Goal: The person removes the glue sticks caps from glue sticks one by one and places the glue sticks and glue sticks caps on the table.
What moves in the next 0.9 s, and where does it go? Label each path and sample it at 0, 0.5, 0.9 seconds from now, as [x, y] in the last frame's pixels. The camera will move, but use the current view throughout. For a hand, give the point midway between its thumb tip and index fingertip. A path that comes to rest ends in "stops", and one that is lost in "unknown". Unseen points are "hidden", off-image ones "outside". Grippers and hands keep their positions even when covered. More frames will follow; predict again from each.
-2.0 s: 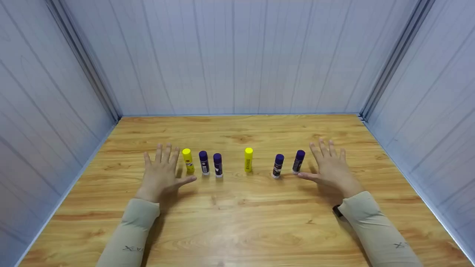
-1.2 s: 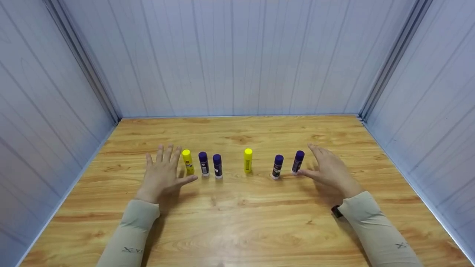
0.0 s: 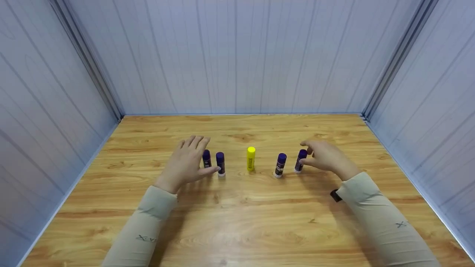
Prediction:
purple glue stick: [300, 164] [300, 164] [297, 149]
left hand: [212, 151] [222, 151] [227, 148]

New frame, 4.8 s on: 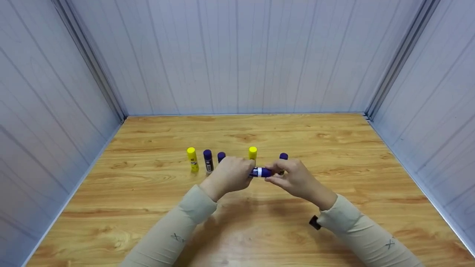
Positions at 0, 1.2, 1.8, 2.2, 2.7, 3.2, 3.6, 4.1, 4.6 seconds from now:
purple glue stick: [255, 172] [236, 158] [234, 153] [236, 151] [238, 154] [244, 170] [244, 193] [242, 211] [241, 213]
purple glue stick cap: [266, 172] [272, 200] [271, 216] stops
left hand: [246, 171] [238, 163] [244, 155] [240, 153] [242, 154] [247, 170] [244, 192] [240, 208] [239, 212]
right hand: [264, 173] [270, 200] [270, 216] [270, 220] stops

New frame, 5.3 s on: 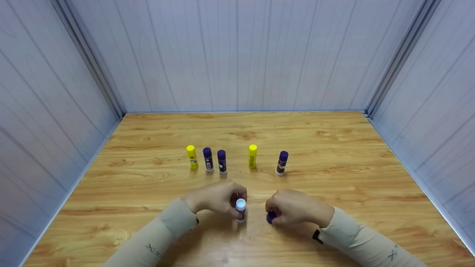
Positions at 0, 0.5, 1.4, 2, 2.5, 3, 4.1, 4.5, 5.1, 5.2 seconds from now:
purple glue stick: [281, 165] [281, 165] [281, 165] [281, 166] [283, 164] [276, 143] [257, 149] [255, 152] [255, 154] [254, 156]
purple glue stick cap: [284, 155] [284, 155] [284, 155] [284, 156] [286, 156] [287, 142] [269, 146] [265, 149] [264, 154] [264, 156]
left hand: [238, 211] [239, 212] [239, 212] [239, 211] [241, 209] [241, 169] [247, 144] [245, 148] stops
right hand: [269, 217] [269, 203] [278, 155] [278, 160] [281, 160] [278, 142] [258, 146] [255, 149] [255, 154] [256, 155]

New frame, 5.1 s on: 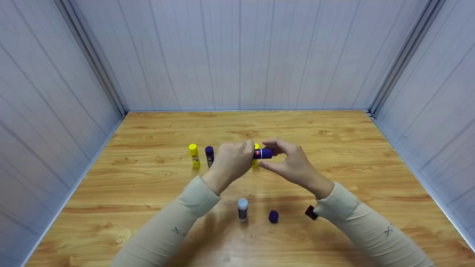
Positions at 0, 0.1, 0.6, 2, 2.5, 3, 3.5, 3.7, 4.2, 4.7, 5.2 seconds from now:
purple glue stick: [257, 154] [256, 155] [255, 158] [256, 162] [237, 158] [235, 156] [234, 149] [235, 148] [237, 149] [240, 152] [241, 153]
purple glue stick cap: [266, 154] [266, 155] [265, 158] [268, 162] [284, 160] [278, 169] [272, 181] [271, 185] [271, 195] stops
left hand: [247, 150] [246, 150] [245, 153] [245, 159] [229, 156] [231, 158] [240, 155] [242, 153] [242, 150] [243, 152] [245, 153]
right hand: [257, 153] [258, 154] [260, 158] [266, 162] [280, 160] [273, 166] [269, 180] [268, 185] [269, 194] [270, 198] [270, 199]

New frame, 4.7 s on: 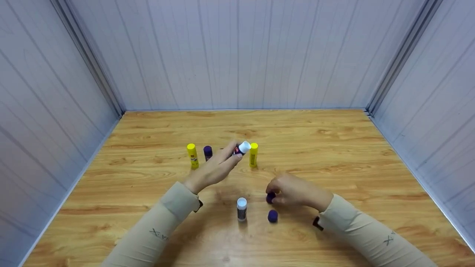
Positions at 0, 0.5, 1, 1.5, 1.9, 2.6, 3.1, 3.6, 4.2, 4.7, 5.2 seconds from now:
purple glue stick: [238, 151] [239, 153] [244, 163] [242, 177] [240, 185] [241, 188] stops
left hand: [242, 151] [244, 153] [246, 165] [242, 177] [240, 185] [238, 190] stops
right hand: [268, 198] [269, 199] [269, 200] [269, 200] [269, 199] [268, 199] [268, 198] [266, 190] [259, 156] [252, 150] [249, 152]

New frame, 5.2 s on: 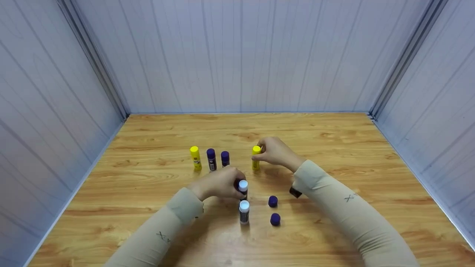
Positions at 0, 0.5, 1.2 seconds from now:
yellow glue stick: [256, 158] [257, 159] [263, 145]
left hand: [241, 193] [242, 192] [238, 179]
right hand: [252, 155] [254, 155] [262, 145]

